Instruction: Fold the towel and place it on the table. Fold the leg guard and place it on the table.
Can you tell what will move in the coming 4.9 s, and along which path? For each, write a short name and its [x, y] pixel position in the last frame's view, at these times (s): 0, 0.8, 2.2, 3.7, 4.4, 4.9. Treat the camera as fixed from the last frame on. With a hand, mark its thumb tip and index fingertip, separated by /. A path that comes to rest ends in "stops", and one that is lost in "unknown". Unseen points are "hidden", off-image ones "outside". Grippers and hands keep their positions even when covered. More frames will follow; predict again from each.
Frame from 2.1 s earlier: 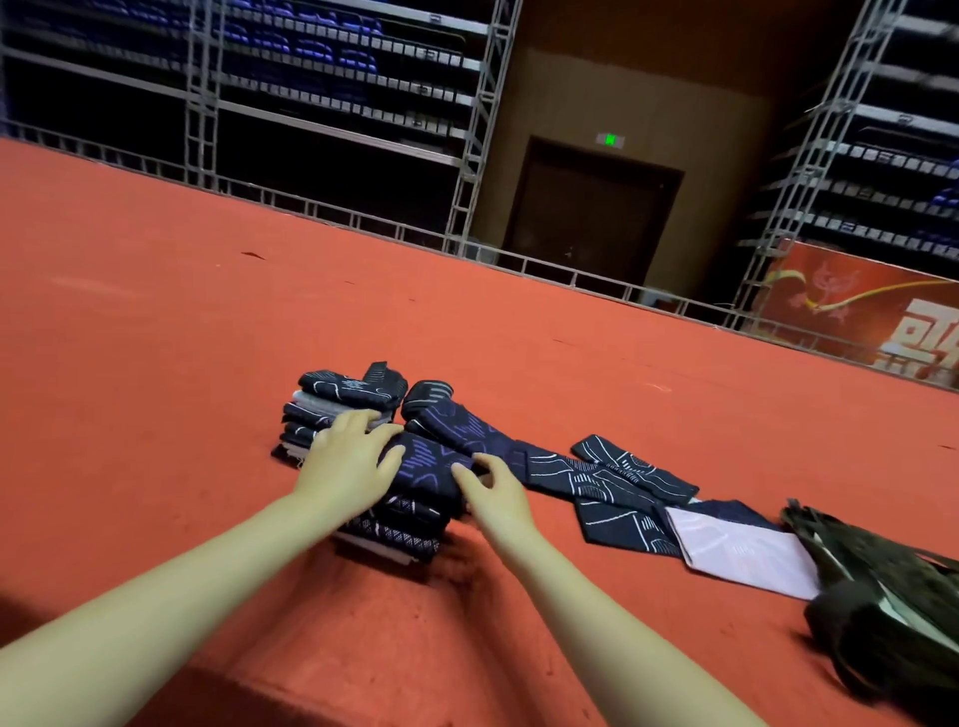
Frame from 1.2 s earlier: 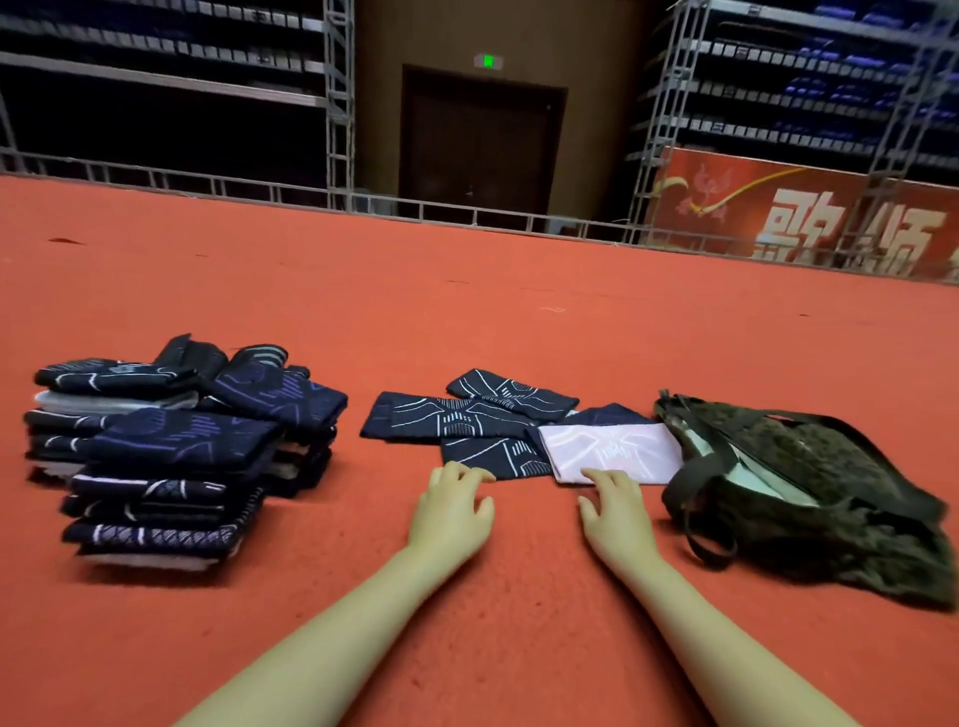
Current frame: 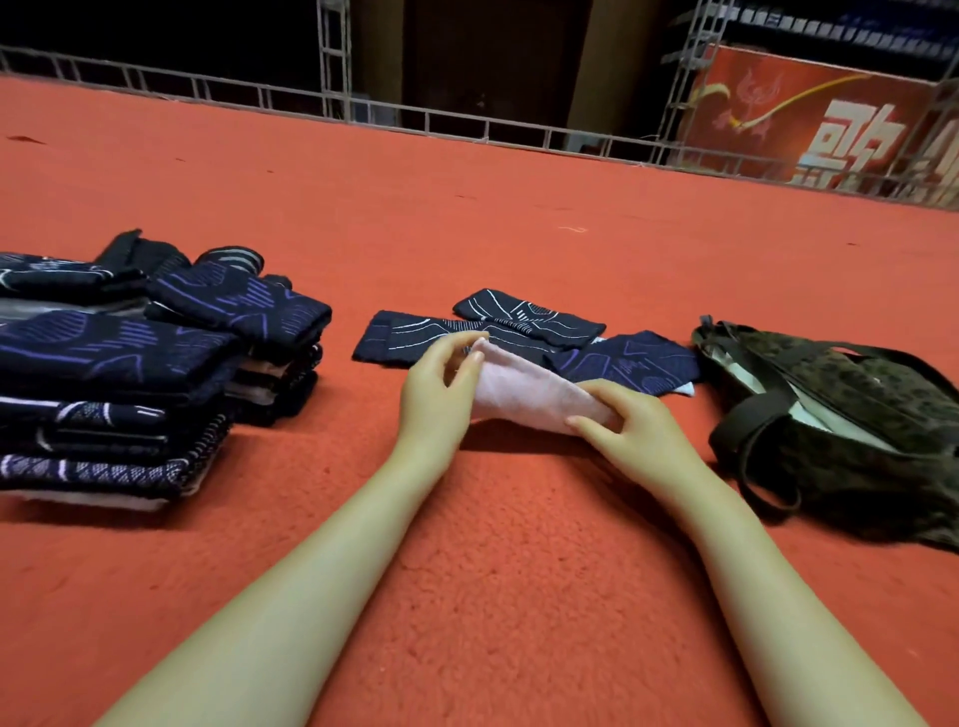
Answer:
pink patterned sleeve: [527, 394] [534, 437] [518, 430] [502, 434] [460, 481] [183, 581]
left hand: [477, 357]/[489, 335] [466, 396]/[469, 370] [489, 411]/[493, 383] [469, 397]/[460, 355] [408, 443]/[421, 411] [103, 545]/[142, 499]
right hand: [569, 421]/[561, 406] [598, 431]/[607, 396] [535, 426]/[539, 389] [516, 442]/[503, 401] [497, 474]/[500, 422] [246, 550]/[223, 526]

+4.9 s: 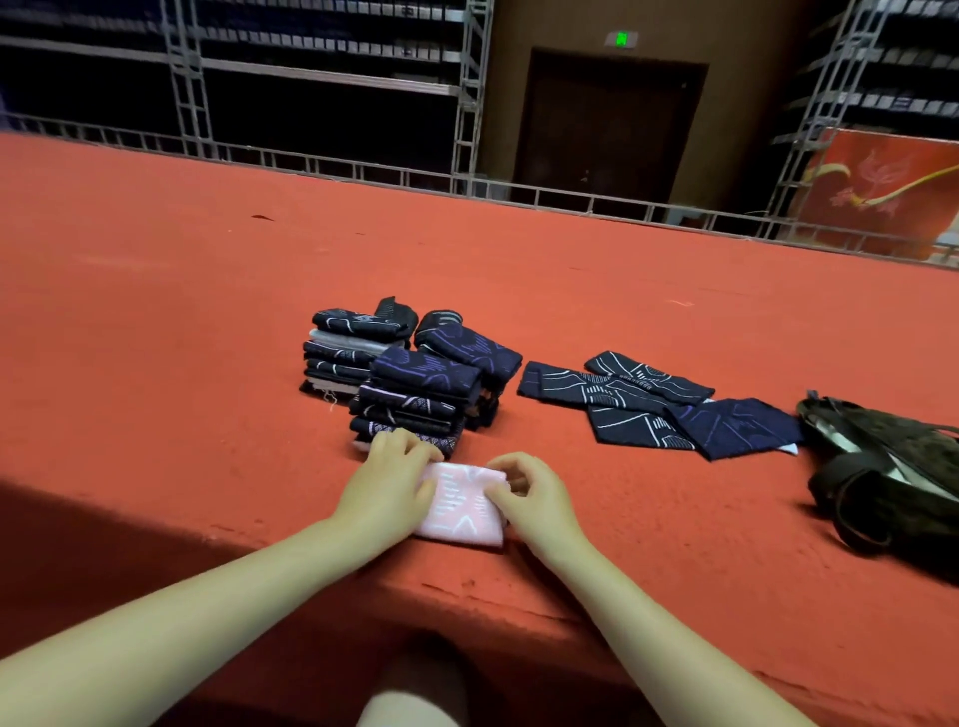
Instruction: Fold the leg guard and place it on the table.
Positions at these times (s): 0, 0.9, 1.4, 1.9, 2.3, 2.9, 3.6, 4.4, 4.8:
black leg guard with white lines: [641, 429] [641, 429] [651, 414] [671, 411] [658, 435] [646, 434] [652, 454] stops
left hand: [428, 474]/[437, 455] [608, 442]/[604, 419] [630, 418]/[632, 413] [646, 388]/[647, 378] [612, 395]/[614, 380] [576, 394]/[577, 384] [580, 414]/[580, 396] [639, 426]/[636, 416] [636, 444]/[631, 415]
right hand: [492, 493]/[483, 476] [654, 454]/[660, 431] [652, 447]/[651, 418] [688, 413]/[682, 394] [677, 429]/[672, 404] [695, 436]/[702, 430] [709, 443]/[710, 440] [650, 460]/[644, 441] [658, 446]/[666, 423]

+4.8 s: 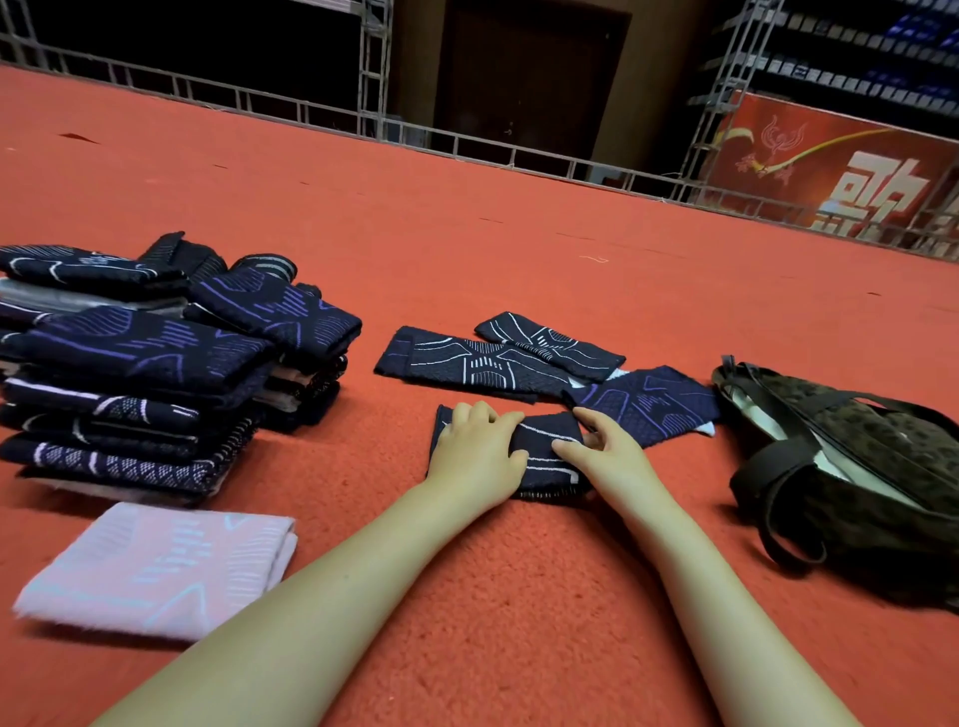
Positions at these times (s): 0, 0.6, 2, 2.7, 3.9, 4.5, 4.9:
black leg guard with white lines: [536, 454] [530, 458] [516, 456] [271, 491] [158, 556] stops
navy leg guard with purple lines: [649, 403] [649, 403] [649, 403] [649, 403] [649, 403] [590, 434] [554, 413]
left hand: [525, 440]/[521, 399] [530, 389]/[551, 413] [485, 401]/[494, 393] [203, 456]/[229, 388] [522, 433]/[529, 421] [553, 411]/[570, 389] [475, 379]/[479, 350]
right hand: [553, 441]/[566, 408] [560, 424]/[544, 403] [524, 442]/[536, 405] [296, 518]/[313, 462] [621, 433]/[625, 420] [595, 400]/[593, 387] [596, 453]/[590, 422]

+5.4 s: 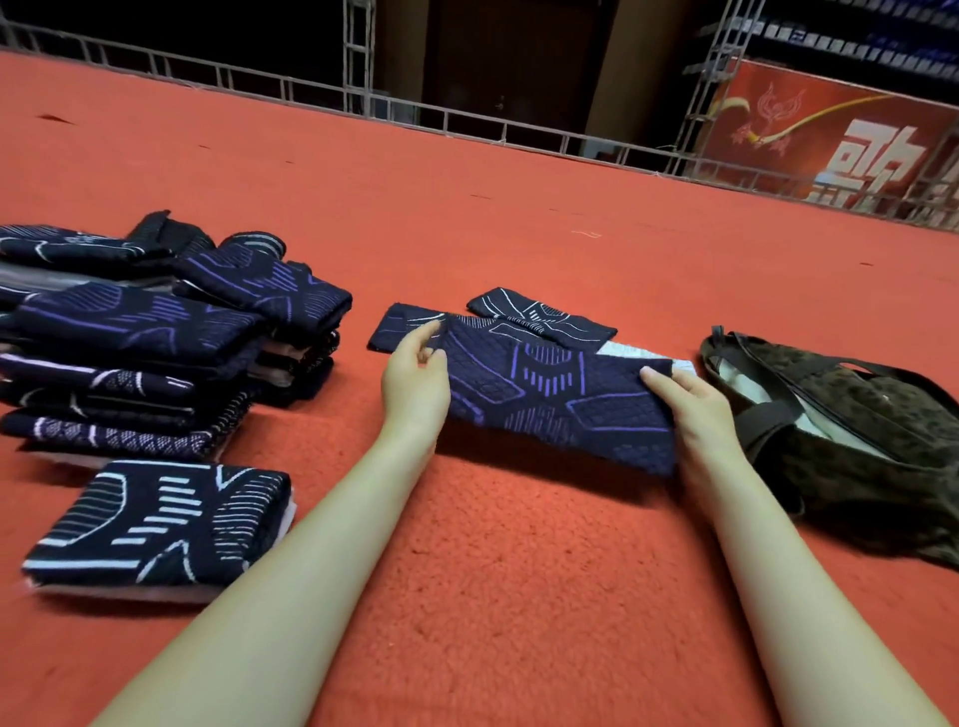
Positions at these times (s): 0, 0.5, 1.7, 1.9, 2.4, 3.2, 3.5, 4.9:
navy leg guard with purple lines: [547, 394] [558, 427] [537, 397] [556, 389] [518, 412] [538, 419] [525, 420] [151, 493]
left hand: [433, 355]/[440, 321] [508, 395]/[512, 373] [508, 397]/[506, 368] [537, 412]/[540, 381] [505, 368]/[496, 346] [520, 403]/[512, 354] [494, 393]/[490, 359] [421, 417]/[448, 392]
right hand: [638, 374]/[636, 387] [610, 406]/[606, 399] [554, 403]/[561, 363] [573, 382]/[573, 351] [524, 421]/[525, 379] [549, 414]/[539, 375] [542, 420]/[549, 390] [524, 436]/[520, 421]

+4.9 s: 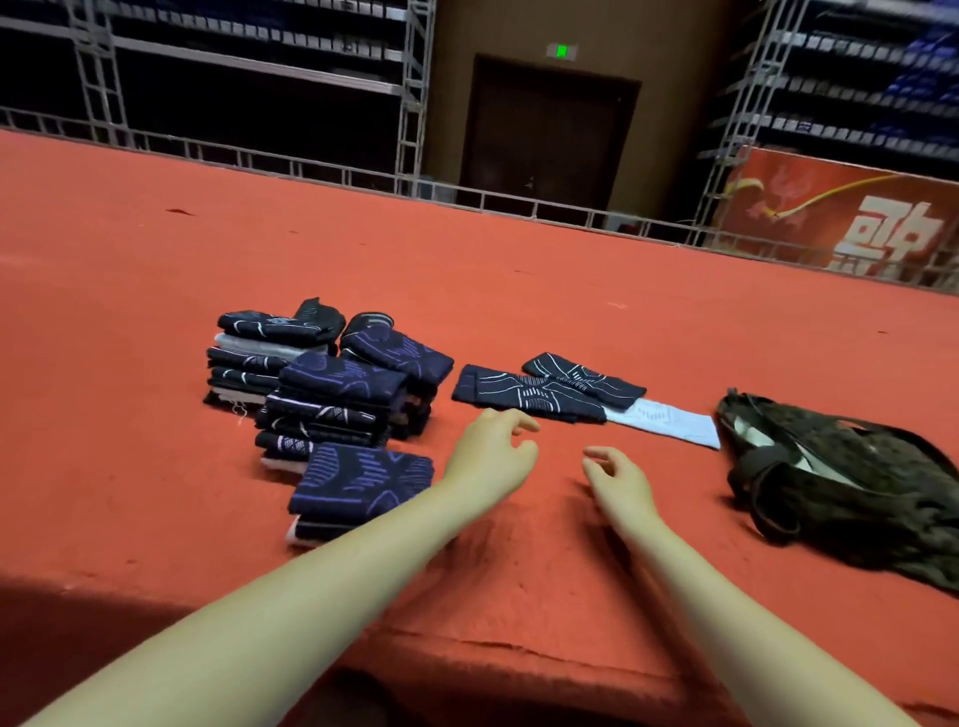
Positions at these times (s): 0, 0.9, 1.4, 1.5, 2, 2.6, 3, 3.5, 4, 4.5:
black leg guard with white lines: [535, 396] [535, 396] [576, 425] [585, 429] [593, 432] [592, 464] [590, 464] [579, 461] [587, 463] [595, 457]
left hand: [524, 442]/[539, 428] [538, 434]/[541, 422] [542, 418]/[550, 402] [542, 420]/[550, 406] [534, 408]/[538, 397] [526, 413]/[517, 386] [566, 449]/[570, 436] [557, 429]/[560, 407] [580, 452]/[574, 427] [588, 432]/[593, 421]
right hand: [585, 464]/[580, 454] [574, 410]/[569, 404] [617, 420]/[608, 411] [629, 430]/[625, 417] [652, 429]/[648, 419] [659, 443]/[662, 424] [617, 443]/[614, 423] [584, 471]/[586, 442] [610, 452]/[608, 430] [608, 441]/[594, 425]

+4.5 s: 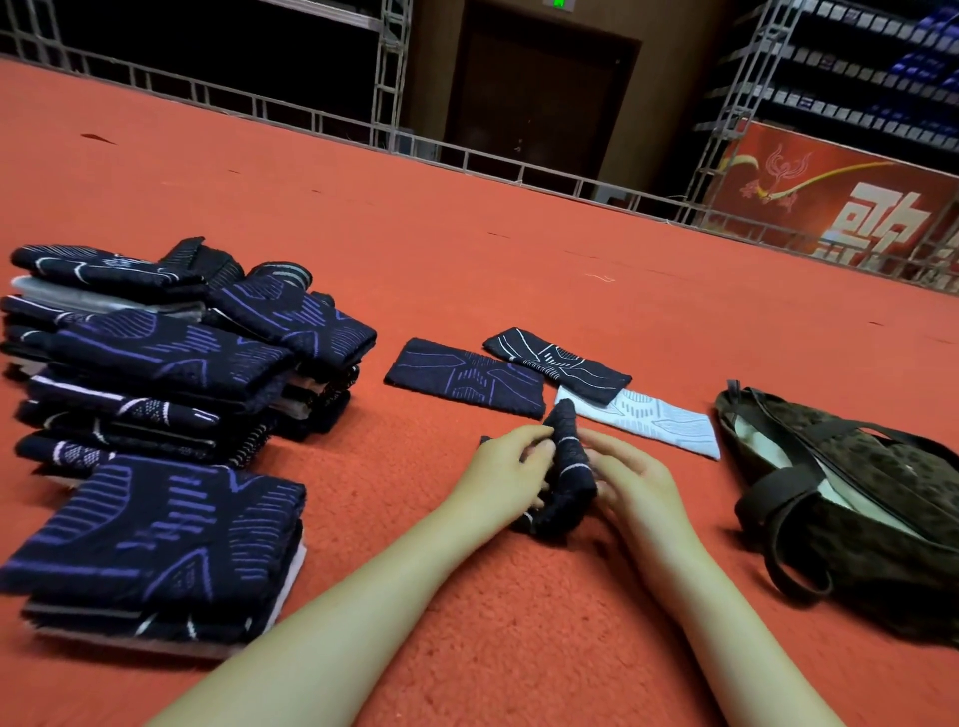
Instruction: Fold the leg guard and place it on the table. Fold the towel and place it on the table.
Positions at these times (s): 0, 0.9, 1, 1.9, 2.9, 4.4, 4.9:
black leg guard with white lines: [559, 472] [531, 481] [533, 485] [244, 484] [162, 502] stops
light blue patterned sleeve: [638, 417] [638, 417] [638, 417] [638, 417] [638, 417] [582, 432] [565, 480]
left hand: [551, 441]/[559, 423] [513, 435]/[501, 376] [522, 446]/[517, 393] [135, 468]/[149, 397] [533, 461]/[526, 447] [497, 381]/[518, 367] [477, 418]/[485, 378]
right hand: [576, 456]/[560, 432] [552, 485]/[534, 440] [555, 488]/[538, 443] [252, 485]/[273, 428] [622, 442]/[632, 423] [663, 437]/[659, 444] [638, 472]/[648, 438]

